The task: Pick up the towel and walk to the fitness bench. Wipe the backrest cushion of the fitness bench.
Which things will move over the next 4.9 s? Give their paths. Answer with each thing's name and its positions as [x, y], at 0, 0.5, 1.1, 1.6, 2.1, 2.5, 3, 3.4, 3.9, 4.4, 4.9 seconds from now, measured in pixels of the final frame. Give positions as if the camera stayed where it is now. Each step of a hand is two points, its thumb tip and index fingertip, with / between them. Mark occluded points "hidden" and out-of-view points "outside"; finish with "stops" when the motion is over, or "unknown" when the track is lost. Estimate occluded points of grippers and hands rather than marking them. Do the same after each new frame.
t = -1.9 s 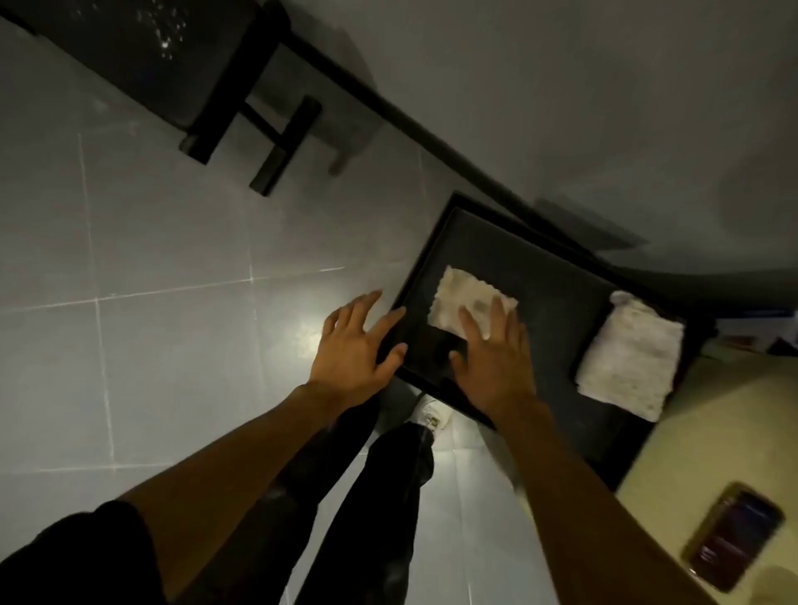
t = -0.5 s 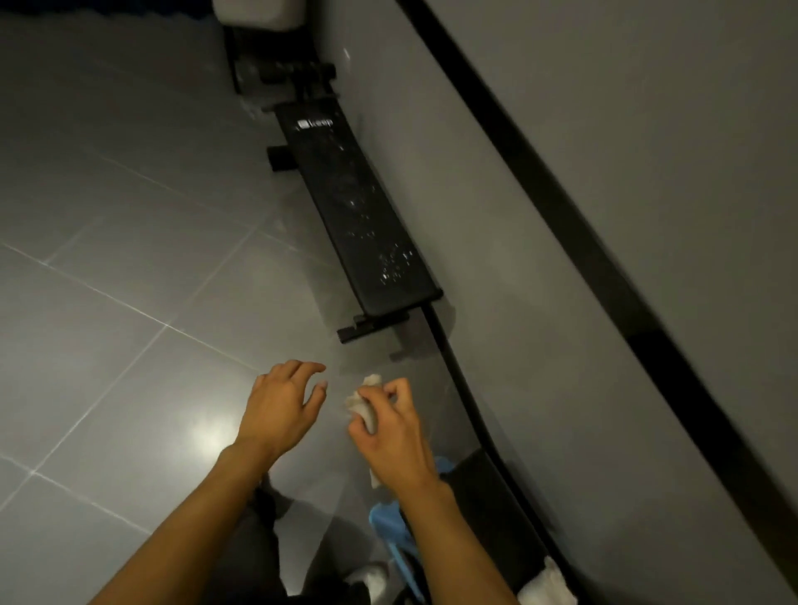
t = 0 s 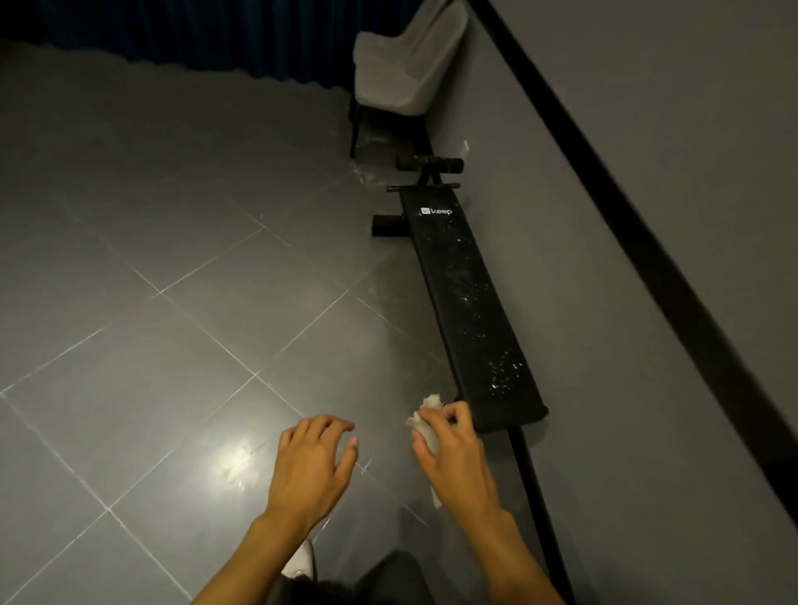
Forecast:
small white towel: [426, 423] [392, 236] [375, 122] [406, 108] [416, 149] [418, 161] [424, 168] [431, 164] [426, 164] [431, 164] [425, 172]
left hand: [352, 438]/[349, 434] [352, 224]/[349, 232] [349, 116]/[350, 132] [388, 123]/[390, 126] [405, 151]/[408, 146] [408, 166]/[416, 157] stops
right hand: [413, 438]/[414, 418] [383, 243]/[383, 232] [368, 122]/[369, 117] [400, 106]/[405, 105] [411, 146]/[416, 149] [416, 156]/[422, 157] [422, 161]/[426, 160] [425, 156]/[428, 155] [422, 155]/[425, 154] [425, 156]/[428, 155] [423, 163]/[424, 162]

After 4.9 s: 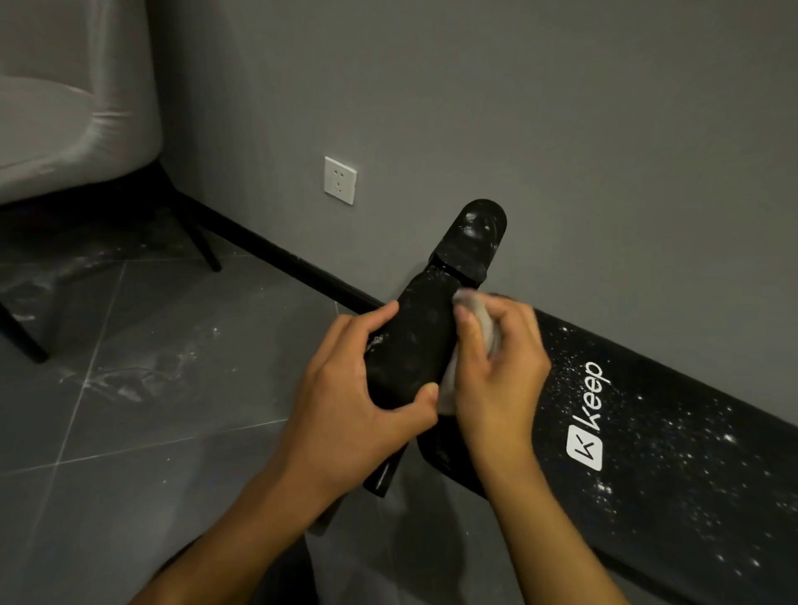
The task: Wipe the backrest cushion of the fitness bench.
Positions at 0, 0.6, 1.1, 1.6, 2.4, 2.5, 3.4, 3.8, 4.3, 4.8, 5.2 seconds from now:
small white towel: [476, 327] [457, 308] [459, 288] [472, 321] [430, 374] [452, 314] [447, 375] [433, 396] [454, 373] [444, 395] [477, 307]
left hand: [434, 394]/[401, 302] [435, 392]/[398, 303] [432, 403]/[405, 302] [435, 403]/[401, 300] [434, 411]/[382, 295] [433, 403]/[383, 298] [425, 418]/[388, 334] stops
right hand: [465, 309]/[463, 296] [443, 301]/[436, 284] [442, 284]/[442, 269] [449, 303]/[448, 286] [403, 360]/[404, 345] [425, 299]/[430, 290] [415, 359]/[414, 346] [404, 377]/[400, 371] [426, 348]/[420, 341] [418, 369]/[408, 364] [459, 277]/[455, 275]

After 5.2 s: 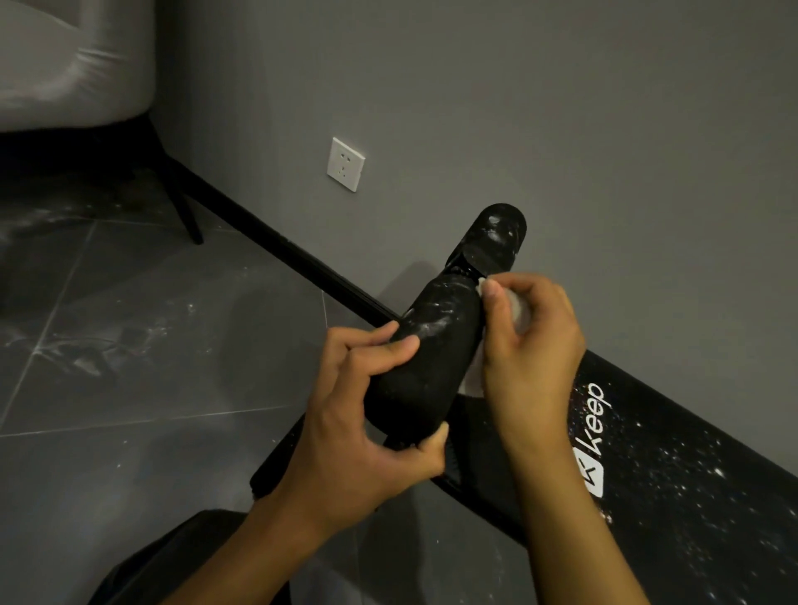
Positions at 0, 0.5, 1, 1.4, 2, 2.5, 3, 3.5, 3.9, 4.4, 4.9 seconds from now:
small white towel: [505, 317] [511, 330] [468, 371] [477, 317] [460, 380] [478, 339] [474, 387] [475, 398] [477, 360] [486, 354] [491, 379]
left hand: [441, 433]/[415, 338] [440, 434]/[416, 341] [441, 439]/[415, 338] [438, 434]/[416, 342] [437, 437]/[407, 344] [434, 432]/[412, 350] [422, 431]/[426, 360] [421, 431]/[419, 349] [422, 437]/[419, 352] stops
right hand: [490, 282]/[485, 280] [495, 299]/[488, 298] [436, 343]/[424, 341] [442, 297]/[436, 300] [421, 351]/[412, 360] [439, 309]/[433, 318] [439, 350]/[432, 354] [437, 362]/[434, 368] [444, 328]/[437, 329] [449, 322]/[442, 322] [464, 339]/[457, 339]

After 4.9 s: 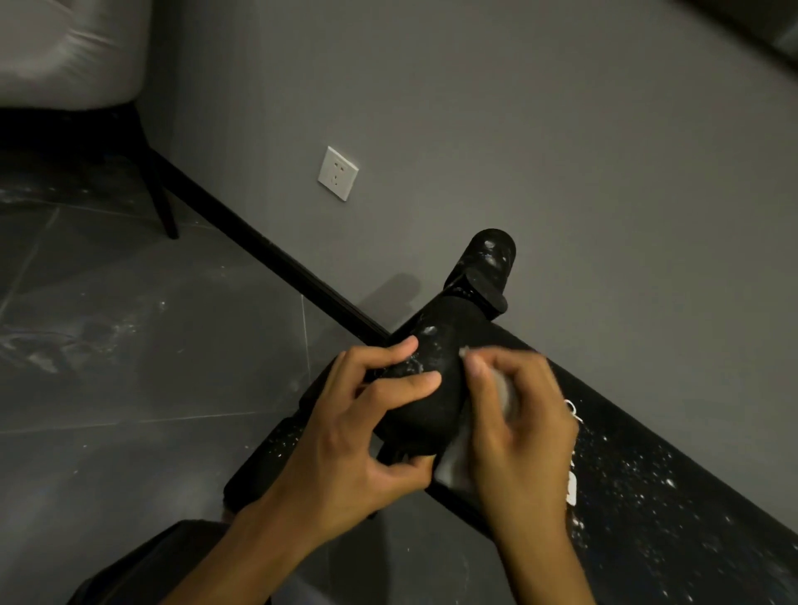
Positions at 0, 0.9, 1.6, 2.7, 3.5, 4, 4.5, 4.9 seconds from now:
small white towel: [496, 397] [478, 403] [481, 420] [494, 375] [489, 416] [498, 403] [509, 372] [472, 423]
left hand: [429, 450]/[437, 374] [429, 450]/[409, 371] [430, 445]/[411, 375] [423, 451]/[414, 387] [441, 461]/[433, 396] [431, 452]/[433, 403] [422, 445]/[449, 420] [424, 450]/[449, 417]
right hand: [473, 358]/[466, 359] [439, 375]/[431, 377] [446, 391]/[443, 385] [460, 350]/[458, 340] [454, 383]/[452, 379] [460, 374]/[455, 374] [472, 346]/[470, 339] [475, 396]/[469, 365]

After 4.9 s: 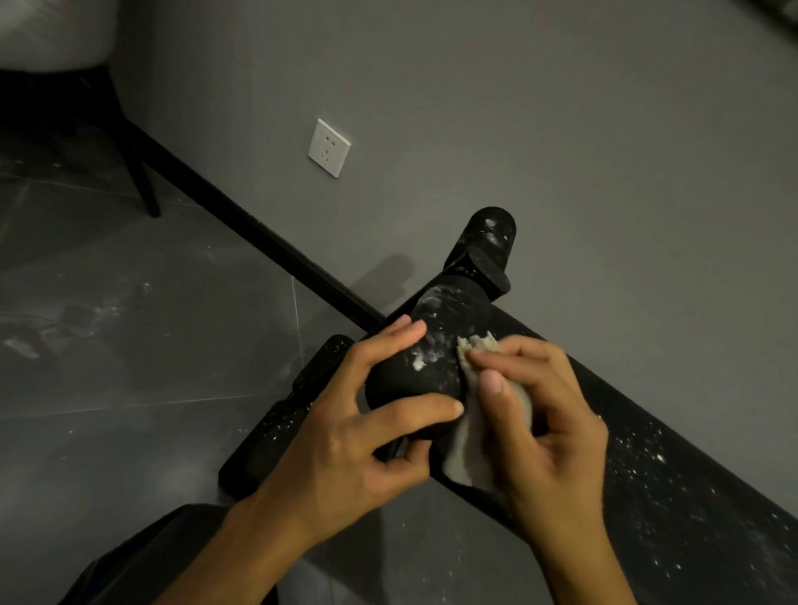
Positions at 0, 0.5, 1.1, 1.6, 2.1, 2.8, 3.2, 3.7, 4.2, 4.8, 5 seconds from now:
small white towel: [480, 405] [491, 383] [491, 363] [490, 424] [488, 417] [508, 349] [508, 345] [495, 356] [495, 352] [503, 348] [507, 329]
left hand: [428, 433]/[455, 399] [432, 434]/[456, 396] [431, 431]/[453, 397] [429, 430]/[439, 393] [432, 429]/[420, 383] [423, 427]/[443, 398] stops
right hand: [484, 378]/[477, 347] [474, 370]/[479, 329] [468, 352]/[462, 339] [464, 408]/[453, 391] [445, 401]/[449, 383] [481, 328]/[479, 321] [479, 329]/[473, 319] [467, 345]/[461, 332] [467, 342]/[459, 332] [477, 338]/[468, 326] [479, 320]/[471, 307]

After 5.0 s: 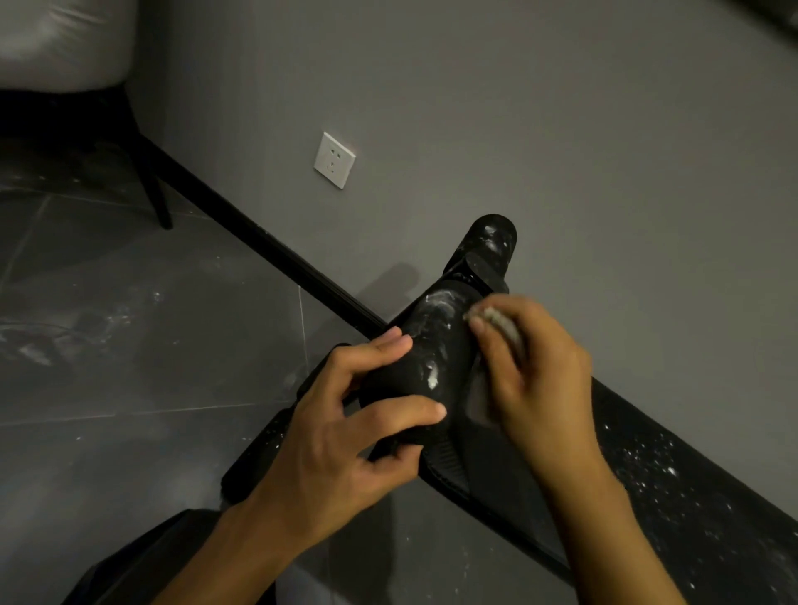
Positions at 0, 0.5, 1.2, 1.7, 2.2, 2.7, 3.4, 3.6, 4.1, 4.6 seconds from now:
small white towel: [503, 333] [489, 345] [478, 386] [474, 396] [471, 424] [480, 369] [493, 376] [472, 402] [461, 395] [472, 377]
left hand: [419, 431]/[435, 400] [418, 432]/[435, 403] [412, 429]/[444, 408] [408, 430]/[444, 408] [414, 433]/[439, 422] [416, 430]/[440, 420] [436, 449]/[409, 373] [444, 451]/[408, 372] [439, 444]/[408, 374] [432, 439]/[411, 381]
right hand: [474, 324]/[467, 312] [458, 339]/[452, 328] [443, 370]/[434, 369] [438, 383]/[431, 377] [432, 405]/[428, 396] [444, 354]/[440, 347] [473, 348]/[481, 353] [508, 377]/[464, 362] [443, 408]/[448, 384] [458, 373]/[451, 364]

